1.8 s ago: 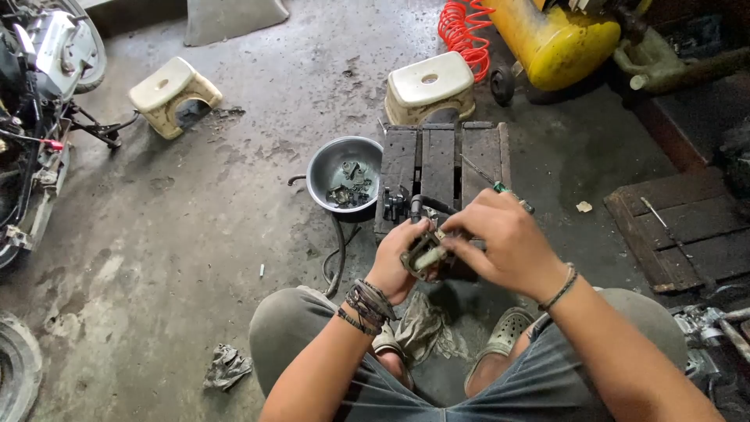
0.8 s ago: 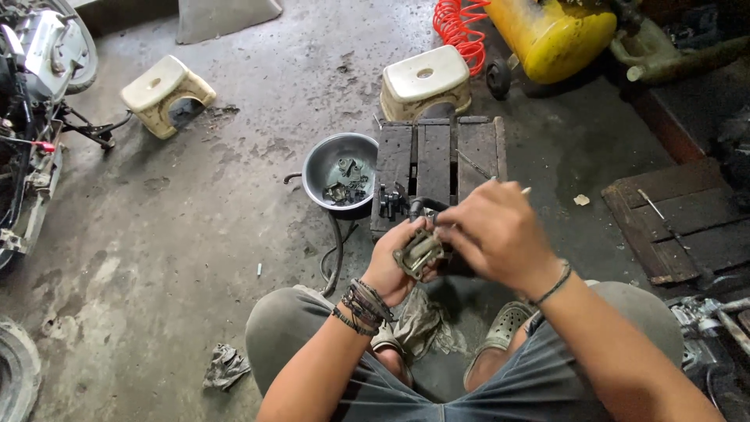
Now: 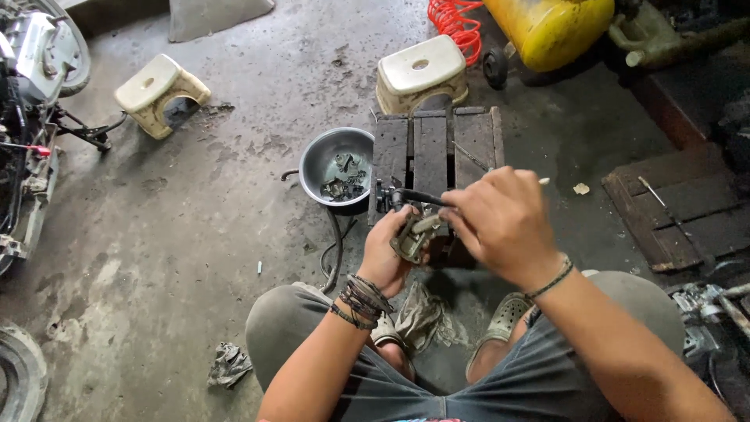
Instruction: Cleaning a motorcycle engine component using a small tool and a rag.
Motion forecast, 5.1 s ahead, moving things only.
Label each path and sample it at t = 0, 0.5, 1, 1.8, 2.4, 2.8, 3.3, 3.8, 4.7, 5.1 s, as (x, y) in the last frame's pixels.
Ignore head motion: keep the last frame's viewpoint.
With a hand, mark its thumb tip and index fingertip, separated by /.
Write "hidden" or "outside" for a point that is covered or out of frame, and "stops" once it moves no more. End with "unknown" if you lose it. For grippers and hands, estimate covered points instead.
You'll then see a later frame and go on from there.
metal engine cover with black hose: (414, 238) (415, 244) (419, 247) (418, 245) (419, 250) (420, 252) (416, 244) (416, 246) (408, 248) (407, 246)
white toothbrush: (445, 217) (457, 208) (446, 222) (453, 220) (437, 234) (437, 231) (442, 222) (450, 211) (449, 222) (465, 210)
left hand: (406, 207)/(412, 219) (410, 211)/(415, 224) (415, 215)/(422, 226) (413, 215)/(420, 224) (422, 216)/(429, 229) (420, 218)/(426, 228) (414, 211)/(420, 223) (407, 212)/(411, 226) stops
right hand: (447, 205)/(448, 198) (462, 199)/(463, 190) (440, 215)/(446, 204) (449, 209)/(452, 195) (427, 229)/(437, 223) (429, 226)/(438, 218) (438, 217)/(446, 209) (442, 205)/(447, 201) (440, 218)/(446, 211) (462, 201)/(468, 195)

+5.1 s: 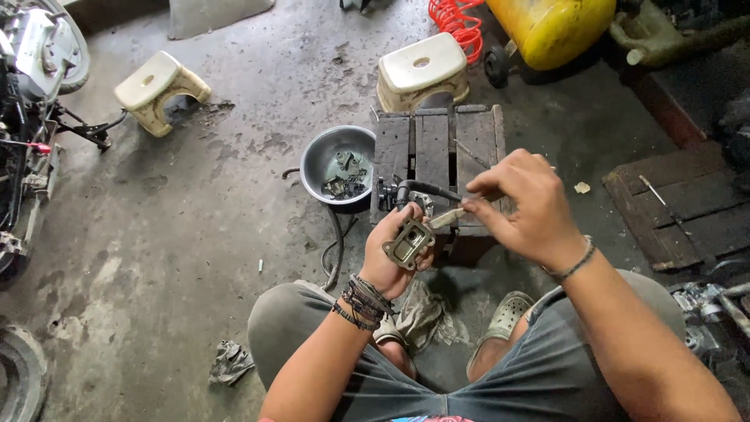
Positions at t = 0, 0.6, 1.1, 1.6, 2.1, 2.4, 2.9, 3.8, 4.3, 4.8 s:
white toothbrush: (468, 209) (467, 208) (457, 225) (461, 221) (454, 218) (447, 220) (447, 231) (460, 208) (441, 225) (466, 197)
right hand: (465, 199)/(471, 193) (467, 200)/(472, 190) (448, 220)/(453, 208) (453, 214)/(459, 206) (443, 214)/(447, 204) (436, 215)/(441, 205) (434, 224)/(437, 216) (461, 205)/(461, 198) (442, 213)/(443, 208) (471, 188)/(470, 182)

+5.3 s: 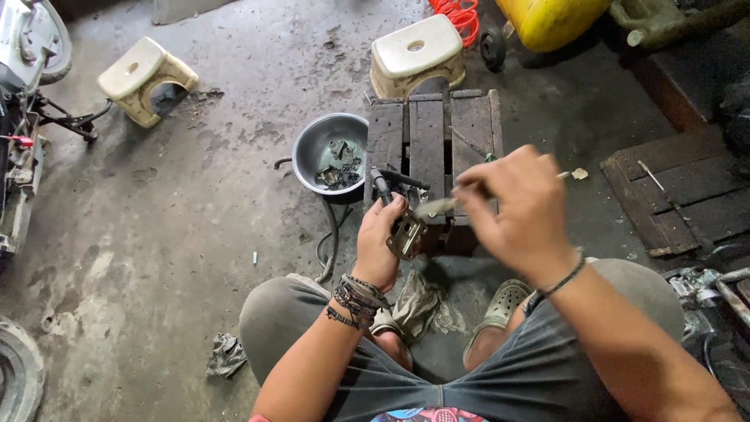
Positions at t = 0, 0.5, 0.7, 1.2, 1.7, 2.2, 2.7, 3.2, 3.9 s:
metal engine cover with black hose: (407, 234) (410, 239) (411, 241) (414, 242) (413, 241) (401, 235) (409, 242) (409, 250) (394, 239)
white toothbrush: (459, 200) (434, 242) (434, 250) (463, 238) (453, 240) (466, 223) (440, 228) (424, 253) (436, 228)
left hand: (387, 202)/(393, 211) (404, 202)/(411, 213) (415, 207)/(419, 220) (403, 205)/(412, 216) (393, 207)/(399, 224) (385, 203)/(389, 214) (406, 200)/(409, 218) (421, 209)/(421, 225) (407, 199)/(409, 218)
right hand: (458, 188)/(461, 181) (434, 231)/(430, 220) (434, 239)/(437, 230) (463, 232)/(473, 220) (441, 237)/(445, 222) (459, 217)/(464, 202) (435, 216)/(439, 210) (421, 243)/(429, 237) (443, 215)/(441, 205)

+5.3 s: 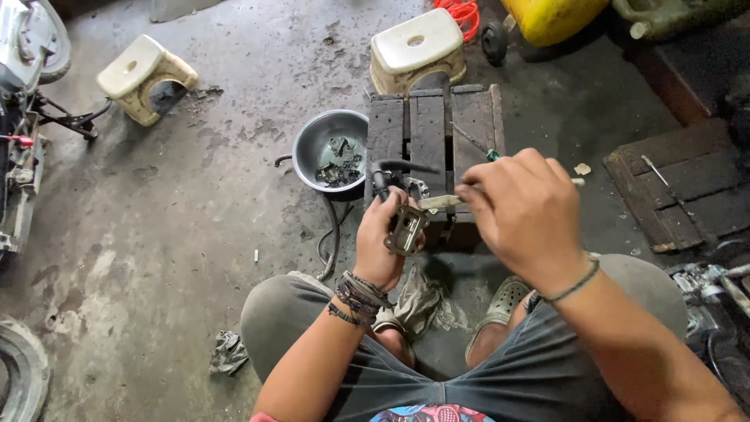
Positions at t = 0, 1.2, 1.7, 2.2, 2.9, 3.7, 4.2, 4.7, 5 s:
metal engine cover with black hose: (404, 230) (362, 197) (342, 193) (349, 194) (389, 214) (380, 218) (381, 219) (379, 220) (392, 224)
dirty beige rag: (422, 300) (422, 300) (413, 313) (403, 313) (419, 252) (401, 253) (418, 261) (411, 258) (410, 271)
left hand: (400, 197)/(410, 203) (327, 178)/(344, 183) (312, 171)/(330, 174) (323, 170)/(343, 177) (371, 183)/(385, 190) (359, 189)/(374, 195) (360, 186)/(375, 197) (362, 186)/(380, 196) (393, 212)/(393, 197)
right hand: (459, 186)/(472, 184) (471, 184)/(471, 178) (409, 300)/(422, 299) (403, 296)/(408, 296) (478, 209)/(460, 199) (429, 253)/(408, 230) (444, 241)/(419, 232) (432, 262)/(403, 244) (416, 251)/(397, 220)

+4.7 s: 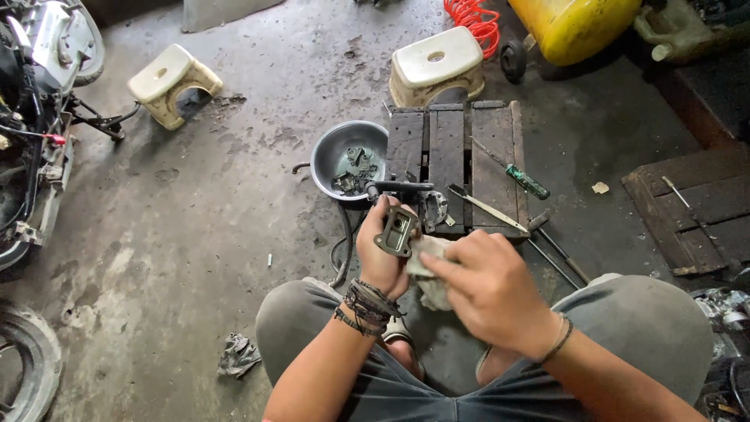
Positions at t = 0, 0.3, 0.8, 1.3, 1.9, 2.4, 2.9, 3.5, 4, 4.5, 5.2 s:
metal engine cover with black hose: (397, 231) (410, 235) (410, 238) (402, 228) (388, 224) (408, 237) (402, 232) (399, 229) (419, 256) (397, 231) (408, 241)
dirty beige rag: (434, 270) (434, 282) (430, 269) (428, 299) (426, 293) (436, 254) (425, 267) (448, 262) (450, 228) (446, 235) (424, 207)
left hand: (382, 197)/(399, 207) (411, 224)/(411, 209) (385, 212)/(399, 215) (381, 206)/(398, 214) (375, 202)/(390, 196) (389, 204)/(411, 216) (374, 202)/(407, 215) (378, 195)/(391, 207) (420, 205)/(431, 214) (387, 188)/(400, 204) (405, 200)/(414, 213)
right hand: (451, 275)/(423, 255) (435, 263)/(418, 231) (430, 278)/(413, 238) (424, 309)/(411, 243) (432, 309)/(402, 269) (424, 283)/(419, 230) (413, 313)/(411, 247) (465, 256)/(457, 204) (440, 262)/(423, 224) (458, 259)/(441, 218) (423, 273)/(419, 223)

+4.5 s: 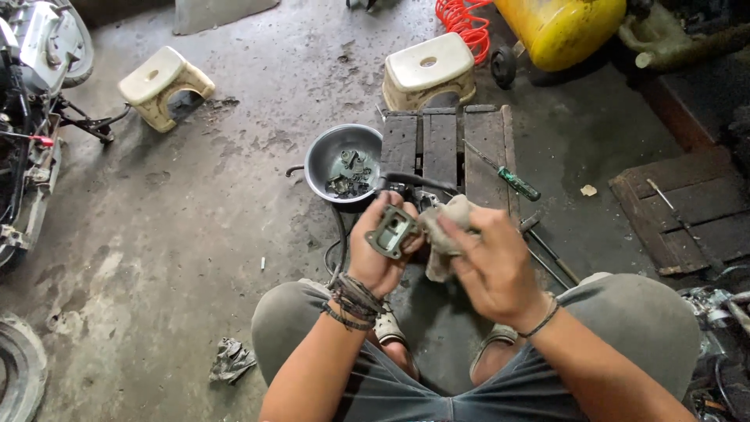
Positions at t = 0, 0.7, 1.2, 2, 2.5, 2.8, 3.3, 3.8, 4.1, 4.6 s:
metal engine cover with black hose: (393, 232) (403, 242) (394, 207) (405, 234) (417, 243) (416, 240) (411, 236) (406, 239) (407, 240) (415, 246)
dirty beige rag: (444, 232) (419, 206) (415, 231) (419, 232) (475, 279) (439, 242) (445, 305) (436, 241) (437, 283) (435, 242)
left hand: (383, 189)/(396, 205) (400, 202)/(410, 214) (391, 198)/(403, 211) (396, 202)/(405, 213) (411, 208)/(419, 220) (408, 211)/(414, 221) (398, 200)/(403, 212) (396, 202)/(401, 213) (387, 204)/(395, 213) (403, 208)/(415, 226)
right hand: (453, 258)/(437, 218) (420, 273)/(415, 224) (403, 313)/(389, 262) (431, 254)/(416, 230) (494, 229)/(477, 235) (446, 251)/(431, 238) (452, 265)/(445, 273) (421, 279)/(413, 277) (454, 248)/(443, 236) (430, 270)/(424, 250)

